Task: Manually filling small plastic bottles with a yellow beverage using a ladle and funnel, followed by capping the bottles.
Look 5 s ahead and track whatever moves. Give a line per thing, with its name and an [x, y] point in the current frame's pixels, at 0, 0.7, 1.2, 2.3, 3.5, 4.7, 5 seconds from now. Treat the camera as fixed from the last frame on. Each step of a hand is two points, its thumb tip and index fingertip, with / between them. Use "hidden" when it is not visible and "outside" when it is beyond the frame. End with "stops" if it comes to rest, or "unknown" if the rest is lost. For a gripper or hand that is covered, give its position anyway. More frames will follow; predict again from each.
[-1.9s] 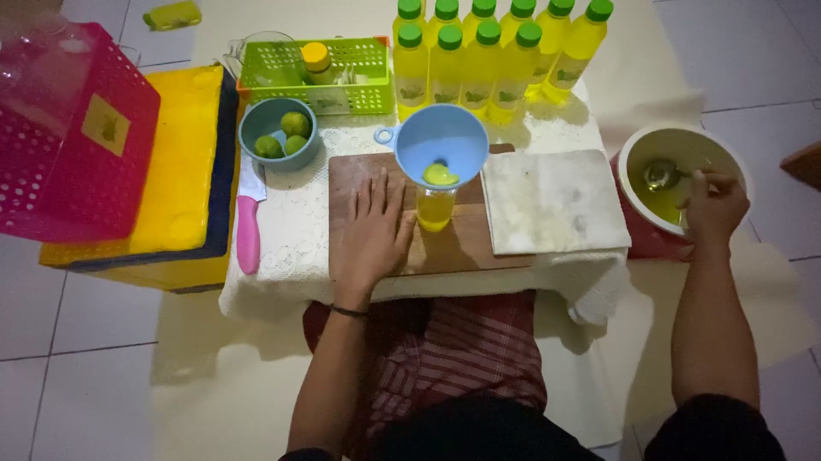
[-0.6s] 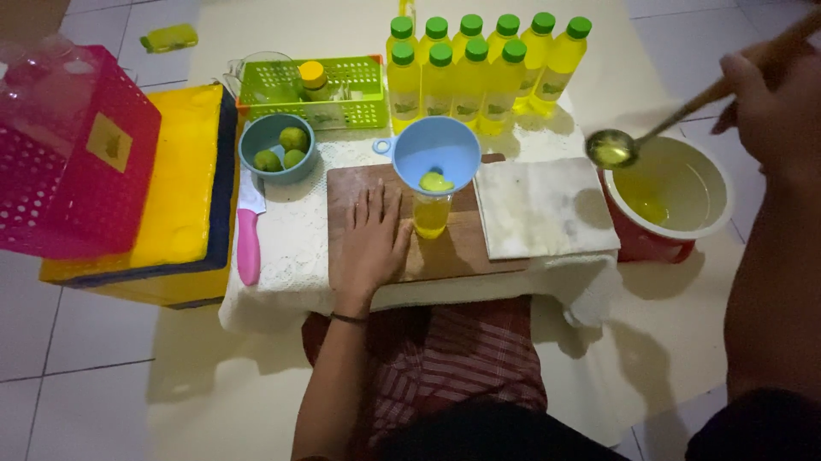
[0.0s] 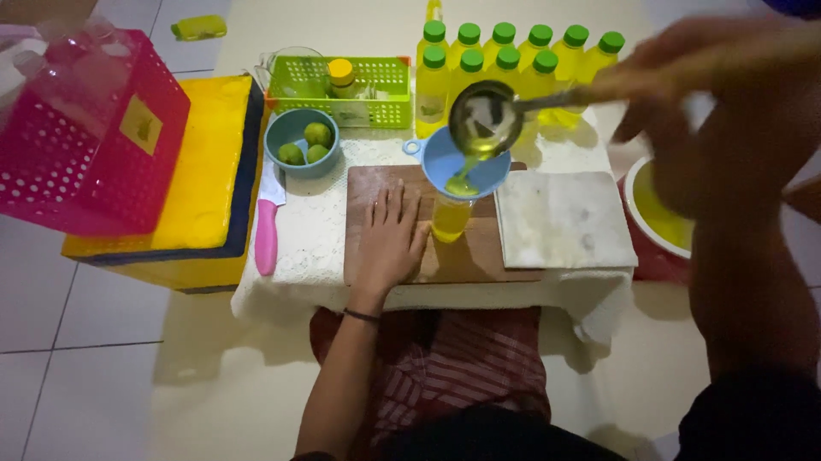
metal ladle with wooden handle: [584, 95] [622, 104] [727, 178] [685, 218] [684, 215] [684, 204] [676, 218]
right hand: [613, 77]/[634, 73] [735, 195]/[710, 137] [750, 162]/[751, 166] [681, 215]/[693, 210] [676, 214]/[693, 210] [692, 205]/[690, 207] [673, 215]/[685, 218]

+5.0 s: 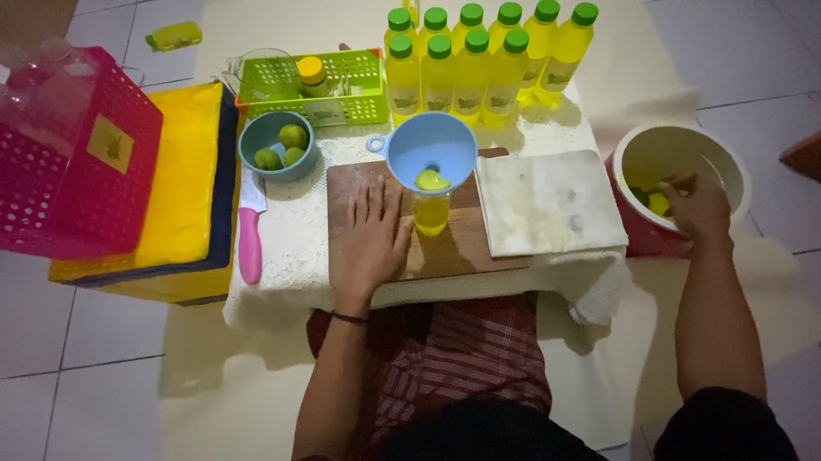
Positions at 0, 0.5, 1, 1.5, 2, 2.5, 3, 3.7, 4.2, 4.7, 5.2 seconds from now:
metal ladle with wooden handle: [667, 191] [669, 188] [671, 182] [685, 176] [716, 97] [569, 42] [559, 83] [716, 55] [673, 186] [675, 189] [682, 185]
right hand: [663, 188]/[676, 190] [669, 185]/[677, 187] [673, 182]/[679, 184] [702, 174]/[708, 170] [778, 50]/[776, 58] outside [642, 165]/[665, 123] [741, 53]/[742, 55] [683, 199]/[672, 178] [669, 190]/[673, 188] [692, 175]/[706, 173]

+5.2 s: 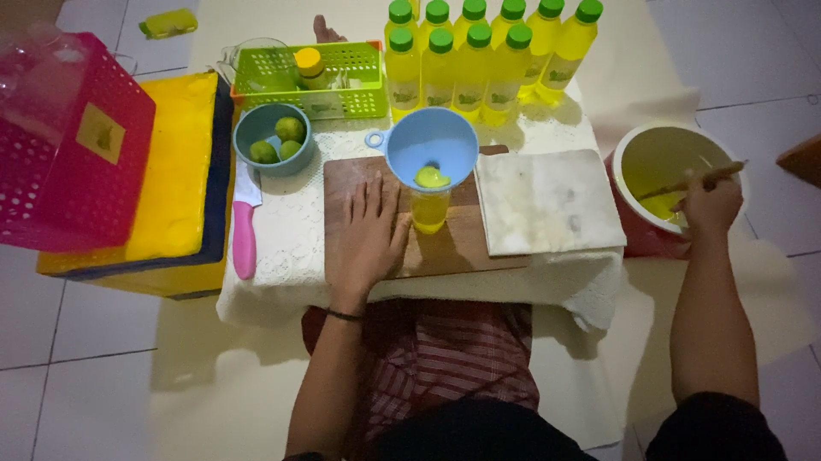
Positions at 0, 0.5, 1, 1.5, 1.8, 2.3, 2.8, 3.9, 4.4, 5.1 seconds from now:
metal ladle with wooden handle: [682, 184] [684, 177] [687, 176] [694, 176] [727, 139] [649, 43] [498, 105] [710, 114] [660, 189] [672, 190]
right hand: [693, 174]/[707, 173] [702, 172]/[703, 174] [702, 172]/[704, 170] [720, 163]/[723, 160] [775, 104]/[780, 102] outside [502, 106]/[520, 110] [733, 99]/[729, 100] [664, 193]/[664, 186] [663, 194]/[673, 187]

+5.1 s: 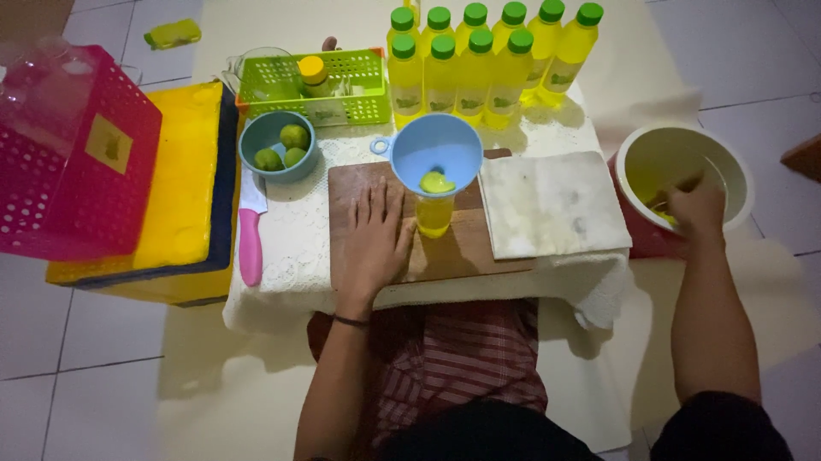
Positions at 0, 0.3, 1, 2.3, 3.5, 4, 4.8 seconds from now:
metal ladle with wooden handle: [677, 191] [685, 186] [700, 178] [708, 175] [719, 137] [624, 30] [510, 177]
right hand: [669, 195]/[678, 187] [694, 176]/[716, 168] [736, 170]/[730, 171] [741, 172]/[745, 171] [761, 101]/[773, 107] outside [528, 241]/[559, 215]

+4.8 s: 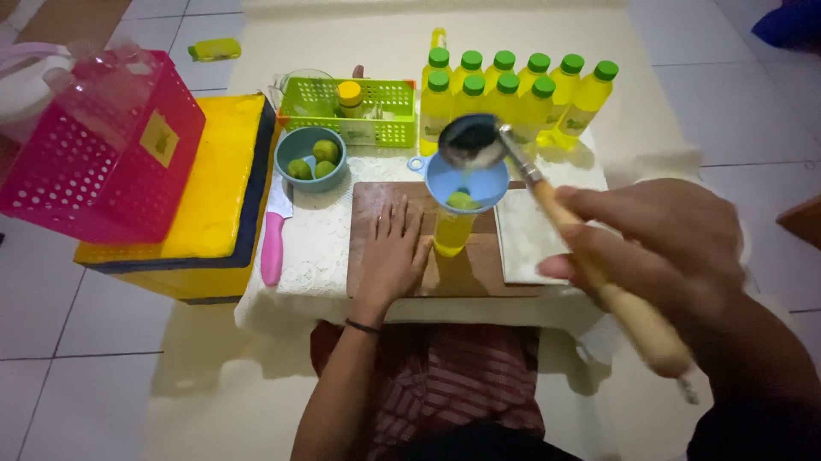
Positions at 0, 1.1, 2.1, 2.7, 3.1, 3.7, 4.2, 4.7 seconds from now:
metal ladle with wooden handle: [545, 195] [676, 230] [696, 231] [695, 225] [686, 224] [672, 232] [691, 223] [698, 225]
right hand: [558, 253]/[588, 231] [675, 231]/[676, 226] [713, 218]/[710, 224] [720, 220]/[720, 220] [696, 221]/[698, 224] [678, 227]/[685, 228] [704, 220]/[709, 230] [716, 219]/[718, 222]

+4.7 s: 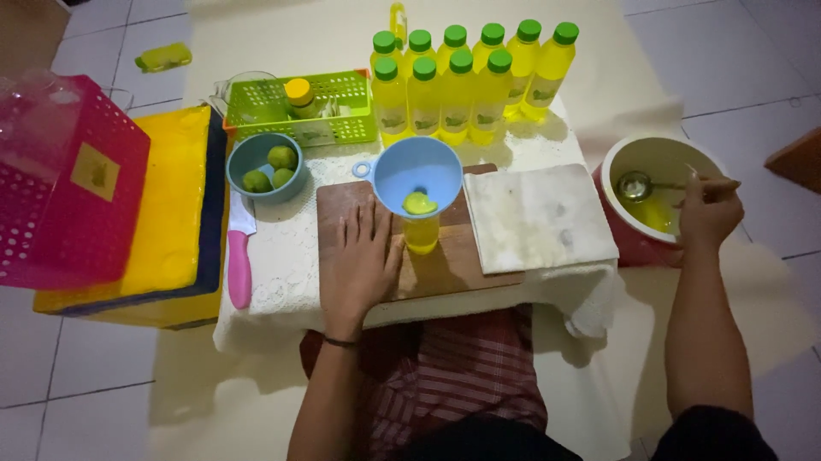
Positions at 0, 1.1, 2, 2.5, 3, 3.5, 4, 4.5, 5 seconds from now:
metal ladle with wooden handle: [676, 187] [680, 181] [704, 89] [542, 41] [491, 150] [500, 173] [715, 105] [656, 198] [651, 204]
right hand: [694, 179]/[696, 182] [696, 174]/[699, 175] [765, 17]/[771, 27] outside [499, 167]/[521, 154] [532, 254]/[558, 224] [733, 91]/[724, 106] [653, 191]/[662, 189] [651, 194]/[663, 195]

